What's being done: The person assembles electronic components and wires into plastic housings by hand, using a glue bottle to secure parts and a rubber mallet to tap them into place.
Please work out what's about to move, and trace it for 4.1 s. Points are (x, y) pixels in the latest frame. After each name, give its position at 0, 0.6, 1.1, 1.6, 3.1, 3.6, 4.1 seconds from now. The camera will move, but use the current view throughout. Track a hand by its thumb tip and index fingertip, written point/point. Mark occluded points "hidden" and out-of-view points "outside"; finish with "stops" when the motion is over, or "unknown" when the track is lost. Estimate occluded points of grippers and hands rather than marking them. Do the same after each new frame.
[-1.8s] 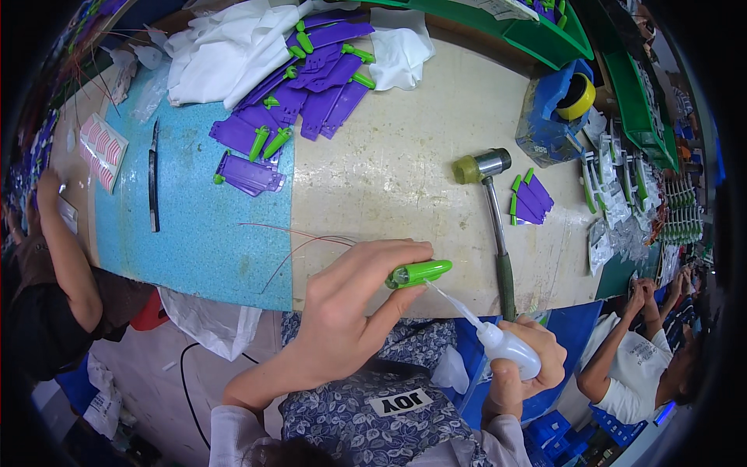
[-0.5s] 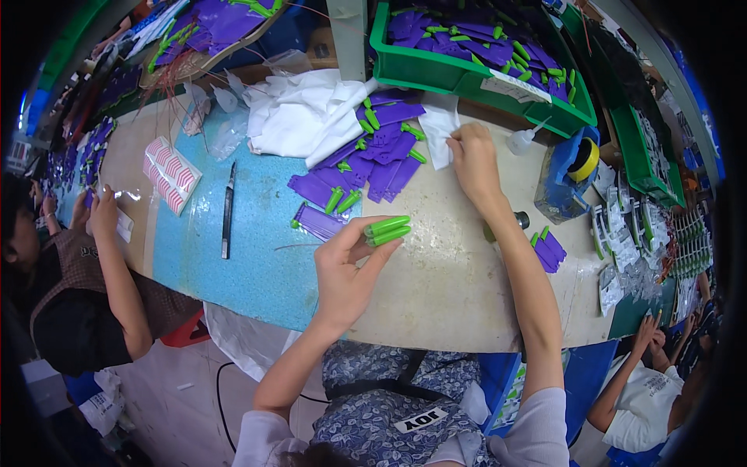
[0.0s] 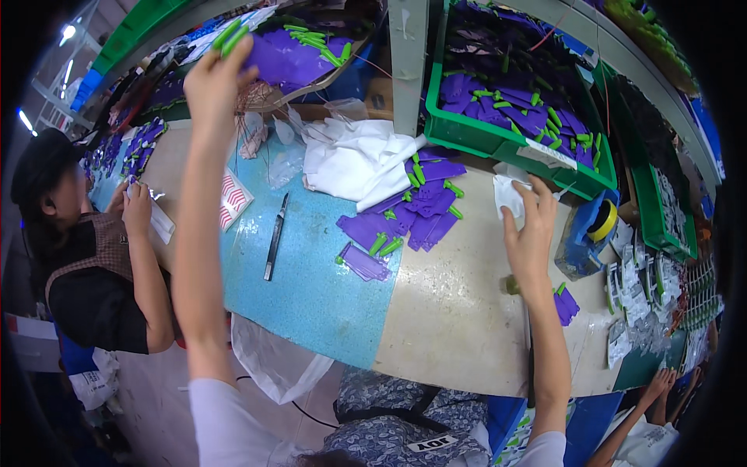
rubber mallet: (524, 315) (524, 315) (524, 315) (576, 182) (543, 103) stops
wired purple-and-green housings: (231, 39) (297, 40) hidden hidden hidden hidden hidden
bunch of purple-and-green housings: hidden hidden (464, 292) (422, 187) (430, 273) (430, 205) (454, 263)
bunch of purple-and-green housings: hidden hidden hidden hidden (477, 315) (510, 269) (485, 306)
left hand: (247, 45)/(245, 48) (406, 244)/(400, 212) (476, 286)/(469, 259) (431, 210)/(427, 187) (451, 254)/(460, 270) (457, 216)/(442, 207) (472, 264)/(455, 250)
right hand: (504, 207)/(508, 191) (449, 196)/(447, 188) (482, 313)/(494, 290) (569, 200)/(577, 183) (469, 303)/(468, 276) (485, 273)/(498, 275) (484, 296)/(494, 278)

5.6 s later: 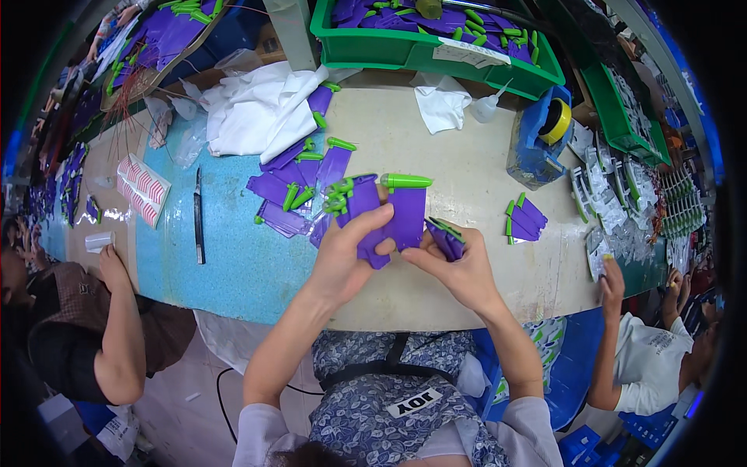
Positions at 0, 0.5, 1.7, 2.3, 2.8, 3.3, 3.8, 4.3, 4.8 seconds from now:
bunch of purple-and-green housings: (360, 212) (372, 237) (366, 211) (390, 224) (433, 222) (411, 248) (428, 242) (416, 264) (434, 264)
bunch of purple-and-green housings: (446, 237) (440, 282) (479, 215) (462, 270) (539, 204) (533, 236) stops
left hand: (385, 210)/(401, 199) (411, 232)/(408, 226) (383, 220)/(365, 212) (426, 241)/(425, 207) (415, 238)/(424, 215) (424, 260)/(428, 231) (448, 243)/(447, 217) (440, 274)/(440, 252) (458, 262)/(485, 273)
right hand: (404, 256)/(417, 246) (430, 259)/(425, 233) (447, 224)/(456, 203) (441, 259)/(452, 228) (537, 211)/(541, 196) (536, 185)/(552, 167) (455, 284)/(488, 213) (537, 245)/(540, 222) (351, 203)/(350, 178)

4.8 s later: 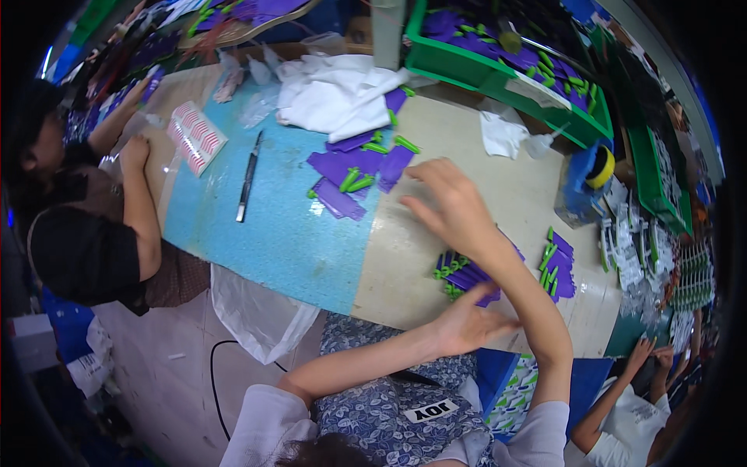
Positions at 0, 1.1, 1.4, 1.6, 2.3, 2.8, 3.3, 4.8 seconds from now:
small white cloth: (502, 133) (502, 133) (502, 133) (506, 134) (356, 60) hidden hidden hidden
large white cloth: (336, 96) (337, 83) (346, 82) (316, 88) (321, 78) (320, 76) (320, 82) (320, 82)
bunch of purple-and-green housings: hidden hidden hidden hidden hidden (411, 110) (377, 161) (418, 103)
left hand: (486, 282)/(507, 299) (362, 107)/(362, 95) (325, 81)/(319, 72) (386, 94)/(385, 87) (341, 116)/(349, 88) (332, 101)/(337, 72) (388, 141)/(396, 144) (422, 109)/(409, 98)
right hand: (408, 200)/(413, 177) (402, 103)/(422, 105) (416, 115)/(433, 122) (449, 115)/(460, 114) (393, 110)/(400, 95) (420, 125)/(417, 107) (404, 205)/(412, 164) (492, 161)/(503, 160)

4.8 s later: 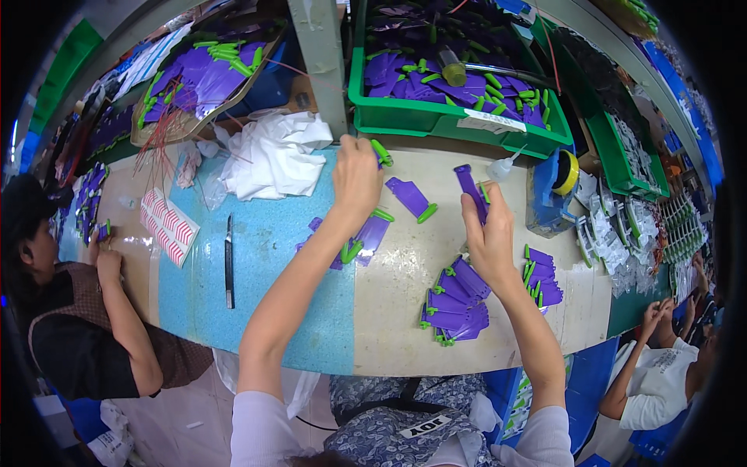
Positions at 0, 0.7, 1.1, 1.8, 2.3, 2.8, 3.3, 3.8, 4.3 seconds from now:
bunch of purple-and-green housings: (376, 154) (424, 198) (400, 222) (389, 207) (383, 266) (311, 254) (321, 283) (349, 295) (360, 247)
bunch of purple-and-green housings: (473, 194) (519, 200) (471, 245) (484, 248) (426, 319) (443, 266) (390, 312) (424, 329) (509, 267)
left hand: (381, 159)/(366, 151) (428, 199)/(423, 181) (433, 212)/(433, 207) (412, 226)/(400, 213) (424, 277)/(420, 271) (305, 273)/(305, 251) (351, 291)/(363, 266) (380, 289)/(377, 274) (336, 247)/(353, 232)
right hand: (458, 202)/(469, 198) (497, 211)/(509, 199) (428, 267)/(445, 229) (462, 250)/(464, 237) (426, 298)/(419, 268) (420, 272)/(413, 260) (366, 326)/(378, 309) (402, 321)/(407, 292) (480, 260)/(481, 250)

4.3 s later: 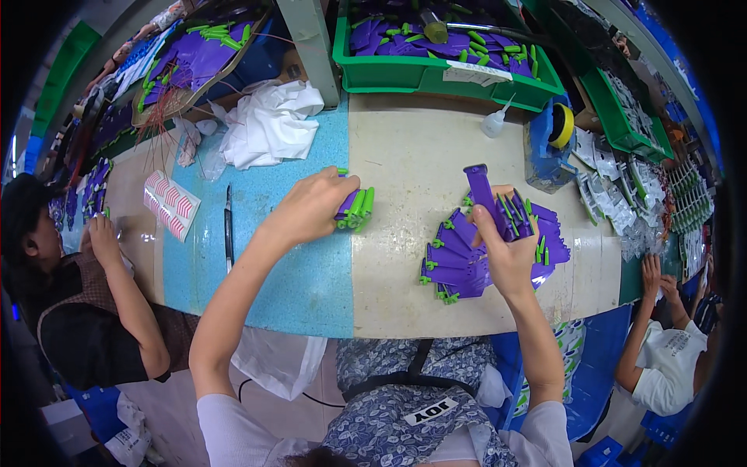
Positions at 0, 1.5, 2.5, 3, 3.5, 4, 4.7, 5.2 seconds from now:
bunch of purple-and-green housings: (354, 208) (396, 208) (465, 219) (443, 227) (448, 221) (456, 232) stops
bunch of purple-and-green housings: (503, 210) (472, 204) (502, 265) (540, 233) (545, 235) stops
left hand: (329, 210)/(345, 193) (395, 212)/(386, 196) (484, 250)/(482, 219) (460, 205)/(452, 200) (487, 241)/(516, 263) (454, 206)/(450, 203) (447, 198)/(444, 197) (461, 204)/(458, 202)
right hand: (475, 209)/(475, 199) (445, 207)/(452, 204) (497, 255)/(504, 227) (536, 241)/(538, 208) (462, 208)/(451, 198) unknown

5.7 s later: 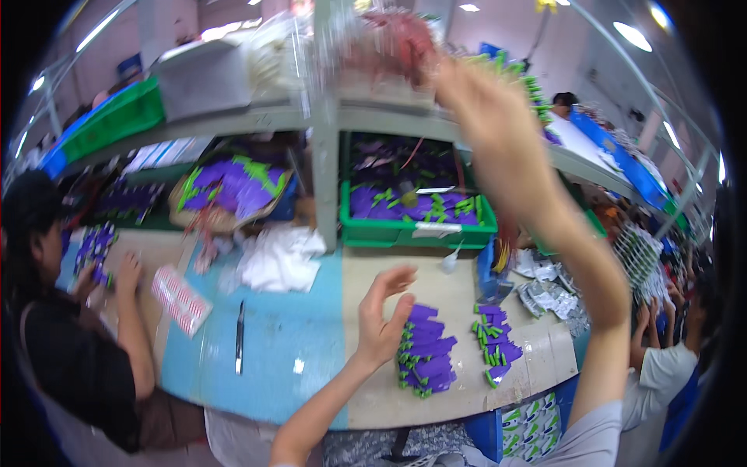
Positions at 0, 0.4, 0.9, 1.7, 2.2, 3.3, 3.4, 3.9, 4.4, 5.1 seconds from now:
bundle of red and black wires: (426, 64) (345, 327) (276, 331) (256, 346) (396, 325) (474, 296) stops
single purple-and-green housing: hidden hidden hidden hidden hidden (424, 339) (421, 334) (432, 326) (435, 325) (426, 325)
single thin LED wire: hidden hidden hidden hidden hidden hidden hidden (445, 312) (443, 314) (471, 313)
left hand: (414, 295)/(407, 269) (341, 315)/(361, 323) (261, 266)/(270, 282) (258, 286)/(271, 298) (414, 332)/(426, 332) (413, 345)/(419, 337) (412, 338)/(421, 327) (424, 338)/(428, 320) (426, 334)/(429, 316) (420, 335)/(426, 320)
right hand: (431, 80)/(433, 91) (368, 355)/(366, 354) (360, 418)/(353, 429) (314, 450)/(312, 453) (403, 375)/(394, 358) (463, 317)/(459, 310) (455, 317)/(453, 312) (450, 313)/(451, 306) (450, 316)/(448, 308) (482, 313)/(483, 304)

